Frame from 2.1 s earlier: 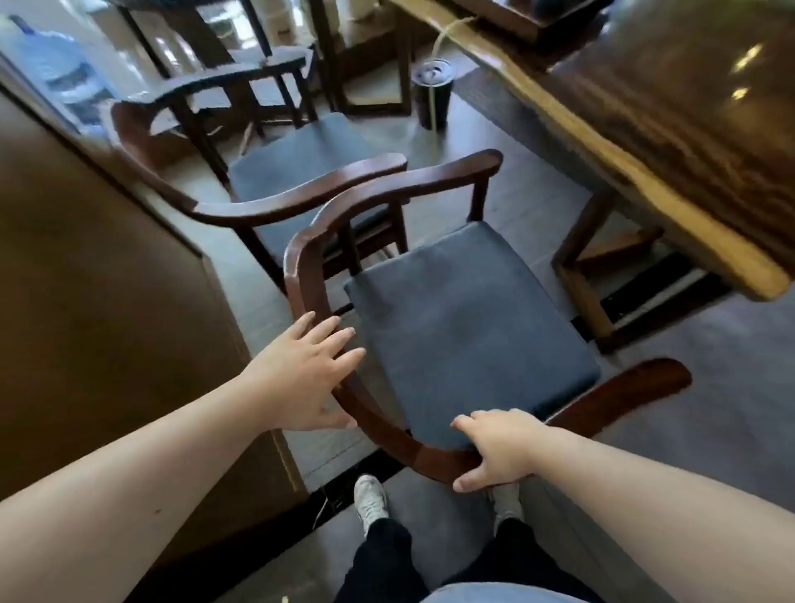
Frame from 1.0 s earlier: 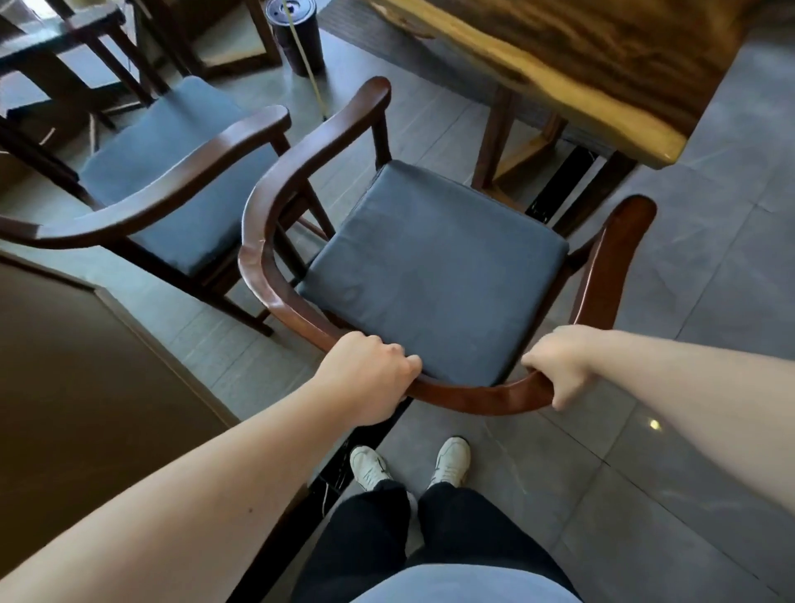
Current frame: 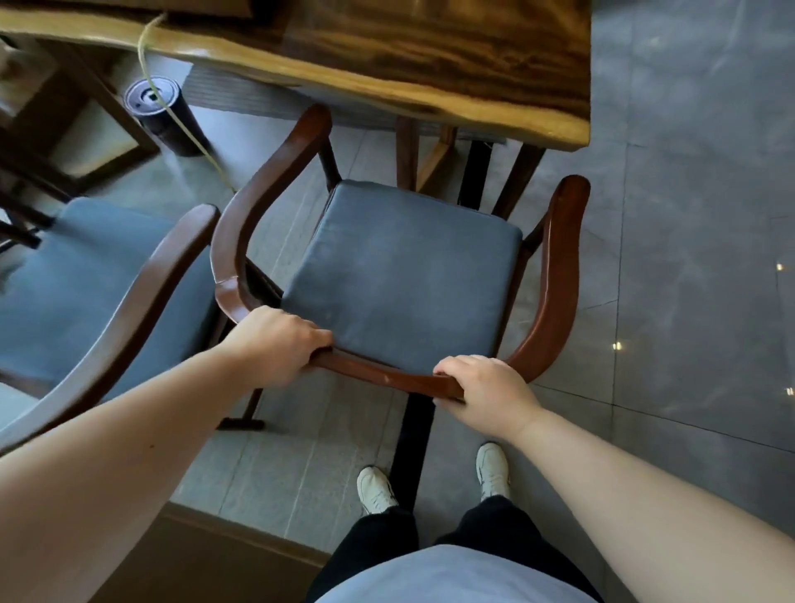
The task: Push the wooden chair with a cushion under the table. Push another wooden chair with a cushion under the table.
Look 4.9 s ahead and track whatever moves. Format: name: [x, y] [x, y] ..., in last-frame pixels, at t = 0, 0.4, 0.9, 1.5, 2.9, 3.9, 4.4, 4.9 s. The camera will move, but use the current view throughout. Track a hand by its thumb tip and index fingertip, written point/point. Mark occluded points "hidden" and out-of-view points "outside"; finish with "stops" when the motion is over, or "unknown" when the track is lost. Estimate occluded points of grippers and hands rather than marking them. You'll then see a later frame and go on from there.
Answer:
wooden armchair with blue cushion: [404, 274] [404, 271] [424, 255] [419, 244] [311, 229] stops
wooden armchair with blue cushion: [106, 292] [106, 292] [106, 292] [106, 292] [106, 292] [115, 291] [138, 257] [128, 246]
left hand: [326, 363]/[327, 345] [311, 354]/[322, 346] [378, 342]/[383, 328] [362, 313]/[368, 301] outside outside [11, 386]/outside outside
right hand: [438, 400]/[439, 377] [516, 383]/[503, 365] [566, 340]/[549, 325] [542, 340]/[521, 307] [92, 366]/[32, 332] [114, 354]/[137, 323] [146, 302]/[163, 276] outside/[40, 297]

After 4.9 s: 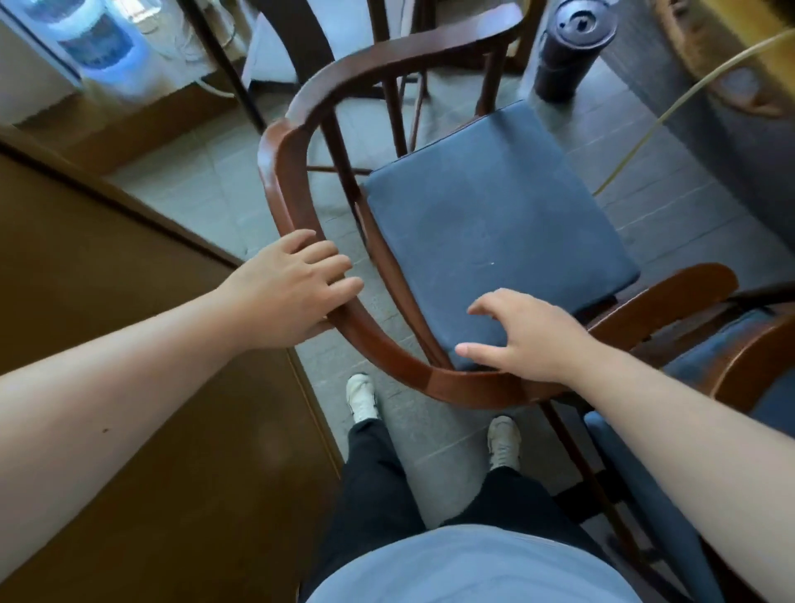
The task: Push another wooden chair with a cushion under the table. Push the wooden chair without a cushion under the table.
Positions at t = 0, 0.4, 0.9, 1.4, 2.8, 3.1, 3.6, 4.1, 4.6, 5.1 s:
wooden armchair with blue cushion: [497, 230] [492, 235] [495, 230] [499, 219] [541, 192] [556, 177] [567, 180] [566, 181] [571, 180] [583, 174]
left hand: [337, 324]/[352, 284] [279, 278]/[315, 236] [301, 233]/[316, 236] [306, 190]/[326, 195] [388, 125]/[393, 126] [394, 85]/[415, 77] [440, 112]/[462, 103] [433, 111]/[456, 102] [430, 115]/[453, 104] [378, 65]/[411, 13]
right hand: [460, 346]/[468, 313] [333, 351]/[368, 305] [374, 352]/[377, 306] [363, 308]/[370, 265] [469, 274]/[486, 253] [450, 214]/[478, 205] [510, 227]/[538, 217] [514, 232]/[539, 220] [516, 228]/[537, 218] [439, 126]/[483, 80]

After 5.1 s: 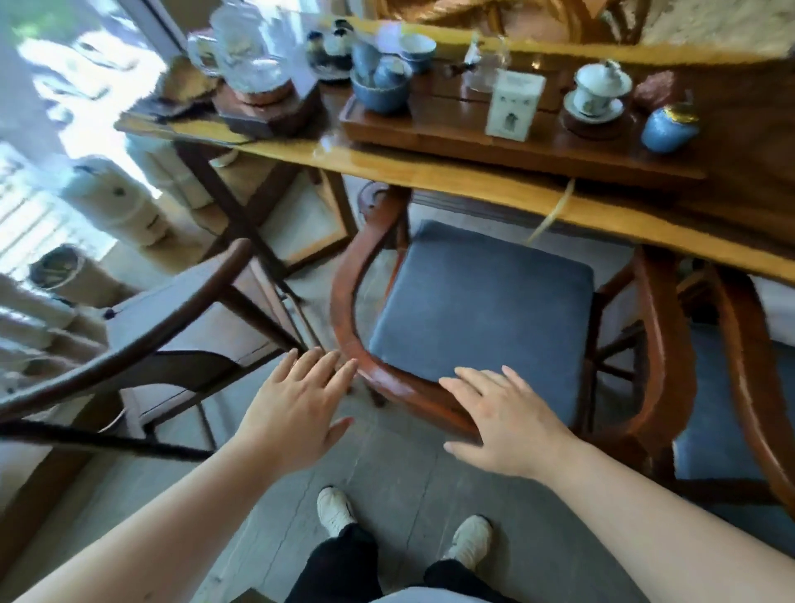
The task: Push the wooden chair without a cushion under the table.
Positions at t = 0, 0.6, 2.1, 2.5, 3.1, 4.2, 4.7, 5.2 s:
wooden chair without cushion: [193, 342] [193, 342] [206, 321] [231, 304] [239, 298] [282, 279] [291, 274] [289, 274]
left hand: [350, 424]/[348, 363] [88, 410]/[67, 357] [8, 403]/[27, 395] [37, 362]/[58, 356] [25, 335]/[49, 332] [99, 283]/[114, 286] [110, 277]/[122, 281] [107, 275]/[120, 279]
right hand: [444, 443]/[442, 374] [222, 379]/[207, 324] [159, 360]/[165, 356] [168, 353]/[177, 348] [141, 356]/[145, 349] [197, 323]/[201, 321] [201, 320]/[203, 317] [203, 319]/[201, 314]

